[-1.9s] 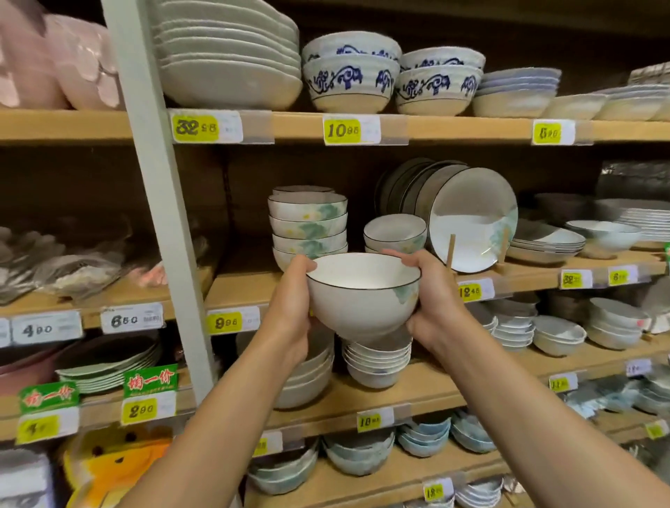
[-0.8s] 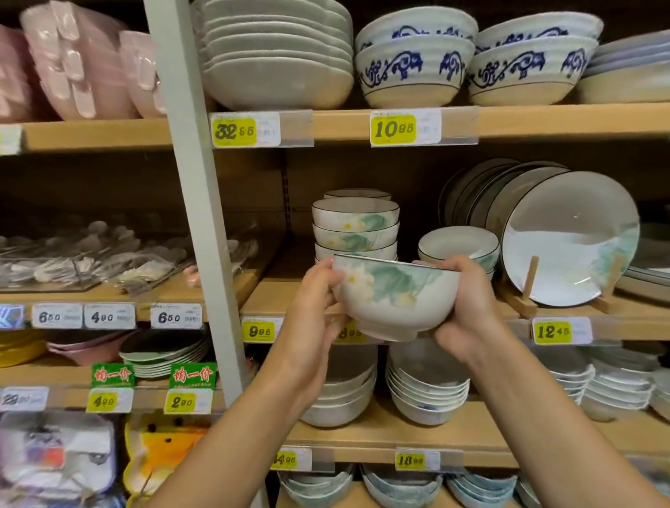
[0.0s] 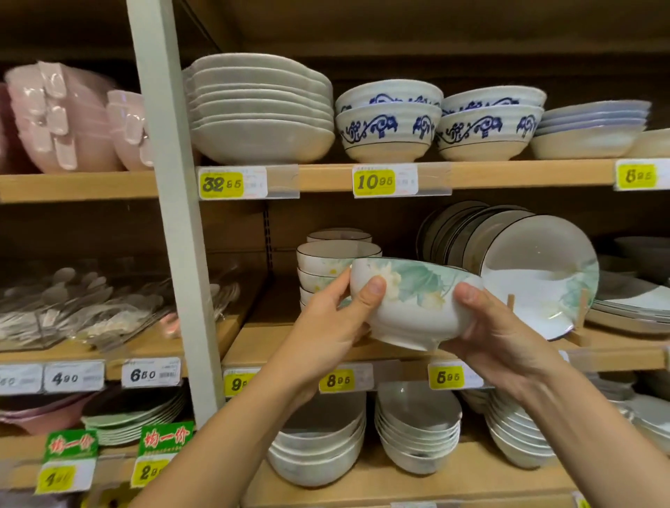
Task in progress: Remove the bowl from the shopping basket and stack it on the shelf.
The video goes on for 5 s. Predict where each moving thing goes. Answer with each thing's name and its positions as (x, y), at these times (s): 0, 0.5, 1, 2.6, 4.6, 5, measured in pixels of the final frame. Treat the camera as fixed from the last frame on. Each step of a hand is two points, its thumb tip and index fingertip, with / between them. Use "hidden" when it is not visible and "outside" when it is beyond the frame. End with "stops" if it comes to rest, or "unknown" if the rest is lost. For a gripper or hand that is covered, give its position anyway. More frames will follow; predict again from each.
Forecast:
white bowl with green floral pattern: (415, 302) (426, 252) (421, 238) (352, 211) (336, 226) (336, 226)
left hand: (383, 280)/(393, 270) (320, 253)/(333, 255) (292, 242)/(294, 252) (329, 209)/(336, 212) (292, 222)/(306, 235) (269, 248)/(286, 253)
right hand: (453, 301)/(416, 274) (434, 235)/(448, 227) (418, 220)/(451, 220) (348, 203)/(351, 202) (363, 225)/(362, 226) (378, 222)/(368, 221)

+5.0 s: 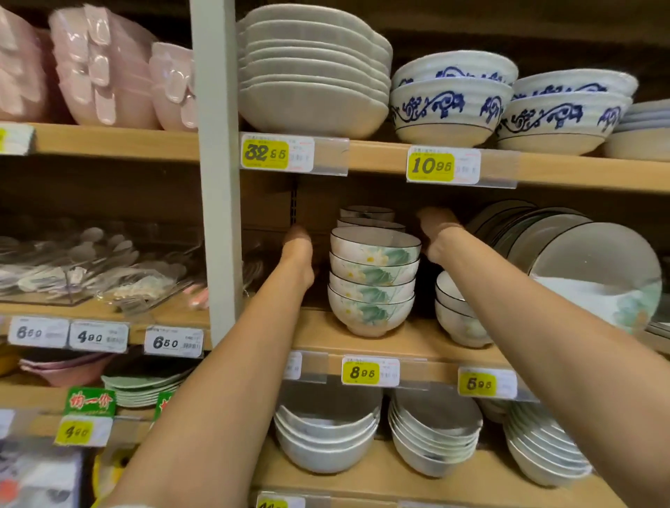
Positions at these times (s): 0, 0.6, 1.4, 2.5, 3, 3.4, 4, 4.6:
left hand: (300, 228)/(316, 235) (291, 291)/(319, 295) outside unknown
right hand: (417, 213)/(406, 211) (421, 296)/(401, 293) outside outside unknown

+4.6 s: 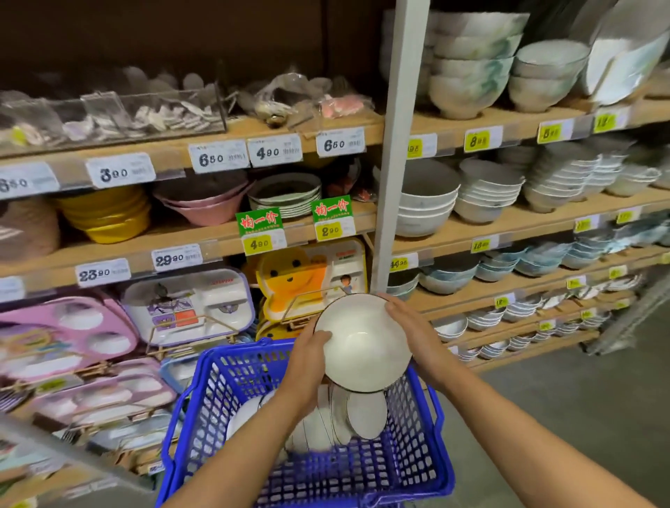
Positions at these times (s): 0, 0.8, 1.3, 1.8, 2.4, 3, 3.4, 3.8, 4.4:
white bowl with green floral pattern: (362, 342) (649, 263) outside (588, 94) (561, 75) (559, 82) (575, 65) (565, 63) (591, 11)
left hand: (328, 332)/(336, 311) (612, 222)/outside (636, 116)/outside (568, 55)/(593, 55) (556, 49)/(530, 47) (533, 49)/(522, 58) (587, 18)/(530, 42) (511, 40)/(512, 51) (622, 12)/outside
right hand: (386, 303)/(369, 294) outside/(668, 204) outside (613, 61)/(590, 59) (573, 51)/(548, 56) (578, 51)/(556, 52) (611, 30)/(584, 34) (640, 2)/(565, 28) (611, 46)/outside

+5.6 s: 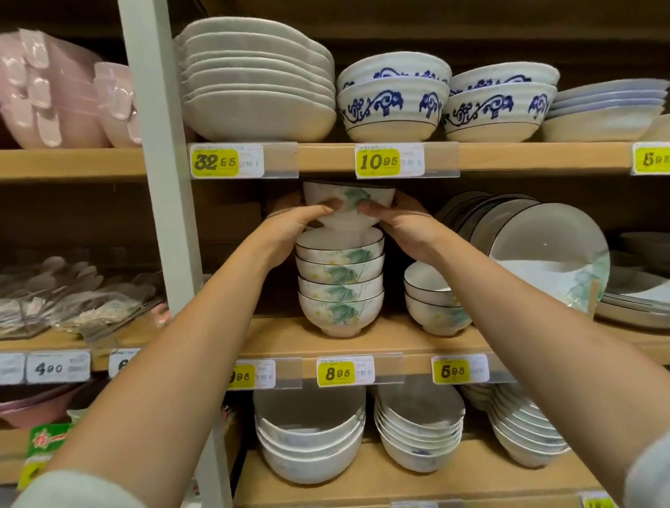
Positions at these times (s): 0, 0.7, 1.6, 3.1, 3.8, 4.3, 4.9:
white bowl with green floral pattern: (349, 205) (342, 208) (339, 218) stops
left hand: (338, 206)/(338, 206) (325, 195)/(331, 200) (305, 217)/(320, 223) outside outside outside outside
right hand: (355, 208)/(358, 190) (349, 211)/(345, 196) (356, 225)/(353, 221) outside outside outside outside

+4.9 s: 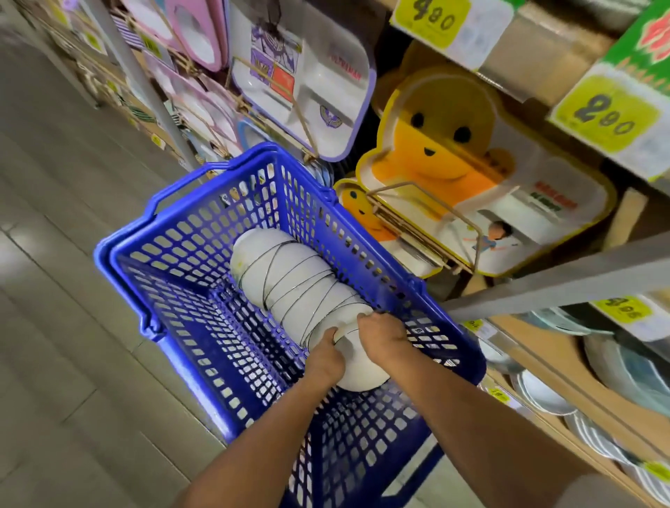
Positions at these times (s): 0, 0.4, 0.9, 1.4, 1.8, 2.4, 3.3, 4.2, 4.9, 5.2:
white bowl with green floral pattern: (354, 348) (363, 369) (345, 323) hidden hidden hidden hidden hidden hidden hidden
left hand: (329, 351)/(337, 326) (325, 339)/(364, 314) (268, 256)/(330, 202) unknown
right hand: (375, 325)/(367, 316) (372, 315)/(381, 314) (439, 312)/(458, 251) unknown

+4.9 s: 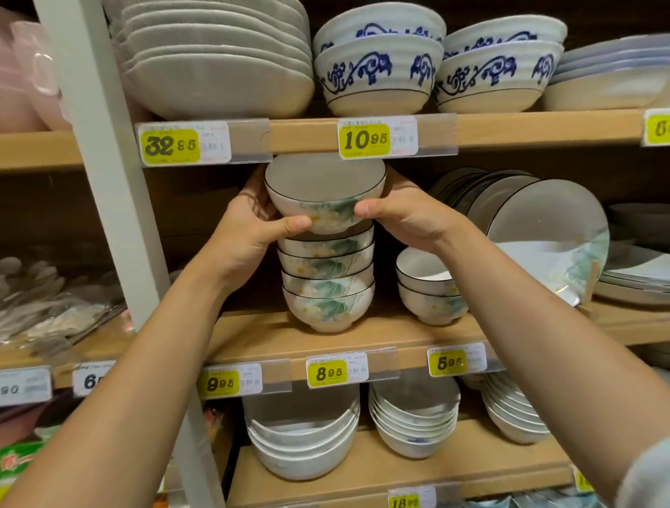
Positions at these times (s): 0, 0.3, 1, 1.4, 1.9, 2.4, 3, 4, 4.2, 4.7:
white bowl with green floral pattern: (325, 193) (323, 196) (322, 214) (322, 218) (323, 218) (324, 217) (324, 217) (324, 217) hidden hidden
left hand: (310, 230)/(294, 173) (307, 238)/(293, 178) (310, 248)/(299, 200) (309, 238)/(304, 210) (309, 232)/(301, 209) (297, 278)/(257, 258) (311, 387)/(278, 361) outside outside outside
right hand: (344, 222)/(342, 176) (349, 227)/(341, 183) (339, 240)/(332, 211) (342, 233)/(329, 221) (342, 230)/(348, 198) (351, 257)/(385, 214) (365, 390)/(374, 337) outside outside outside

